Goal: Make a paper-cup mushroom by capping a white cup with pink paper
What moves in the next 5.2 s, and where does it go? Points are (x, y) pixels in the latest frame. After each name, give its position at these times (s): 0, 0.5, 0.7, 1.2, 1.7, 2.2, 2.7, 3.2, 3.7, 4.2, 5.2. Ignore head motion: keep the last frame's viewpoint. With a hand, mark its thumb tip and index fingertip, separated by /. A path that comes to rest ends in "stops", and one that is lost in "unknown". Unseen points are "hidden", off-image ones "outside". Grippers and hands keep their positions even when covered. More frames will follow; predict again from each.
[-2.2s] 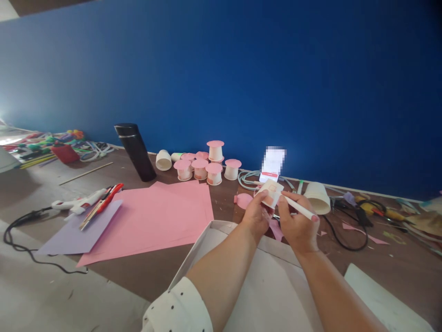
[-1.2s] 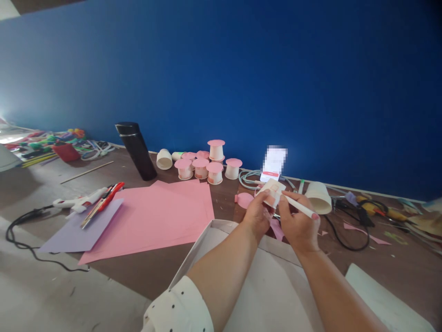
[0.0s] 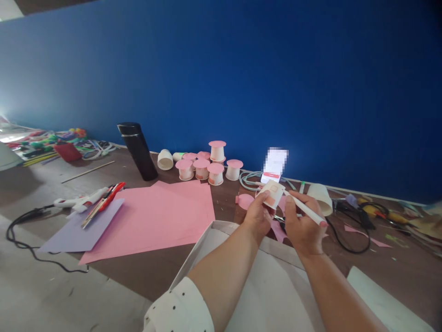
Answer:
right hand: (290, 197)/(290, 192) (289, 197)/(289, 192) (289, 197)/(290, 193) (289, 197)/(290, 192) (290, 197)/(290, 192) (289, 197)/(290, 193) (290, 198)/(289, 193) (288, 198)/(287, 194) (287, 198)/(288, 194) (286, 198)/(286, 195) (298, 195)/(299, 188)

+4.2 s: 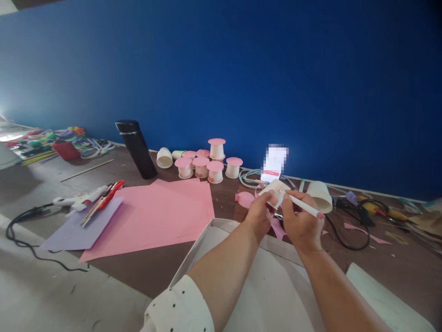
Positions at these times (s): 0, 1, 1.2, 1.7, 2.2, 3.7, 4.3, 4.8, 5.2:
white paper cup with pink drawing: (276, 193) (272, 191) (277, 193) (283, 198) (284, 198) (275, 193) stops
white marker with pink end: (305, 206) (306, 203) (308, 203) (312, 201) (312, 201) (311, 205) stops
left hand: (274, 191)/(273, 188) (268, 189)/(268, 187) (273, 190)/(274, 187) (278, 193)/(280, 191) (286, 196)/(287, 192) (284, 197)/(280, 190) stops
right hand: (286, 196)/(286, 192) (297, 192)/(299, 185) unknown

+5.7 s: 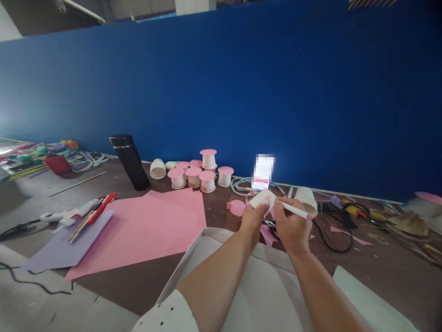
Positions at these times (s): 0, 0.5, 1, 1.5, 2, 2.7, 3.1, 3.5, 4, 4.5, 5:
white paper cup with pink drawing: (263, 200) (263, 201) (263, 201) (262, 200) (262, 201) (269, 201) (272, 203) (270, 204) (261, 202) stops
left hand: (271, 203)/(268, 198) (270, 203)/(268, 196) (268, 203)/(265, 197) (267, 202)/(265, 197) (266, 201)/(264, 198) (267, 199)/(270, 195) (271, 200)/(275, 195) (276, 203)/(276, 197) (265, 199)/(263, 194) stops
right hand: (278, 200)/(278, 200) (277, 200)/(278, 200) (277, 200)/(278, 200) (277, 200)/(277, 200) (276, 200)/(276, 201) (283, 195)/(278, 192) (283, 195)/(278, 193) (278, 197)/(278, 193) (284, 196)/(286, 192) (286, 198)/(282, 193) (276, 201)/(277, 199)

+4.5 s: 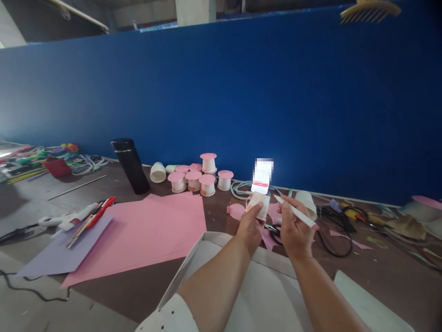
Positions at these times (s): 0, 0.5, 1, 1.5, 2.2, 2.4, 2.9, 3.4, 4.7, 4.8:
right hand: (285, 202)/(281, 197) (275, 205)/(277, 203) stops

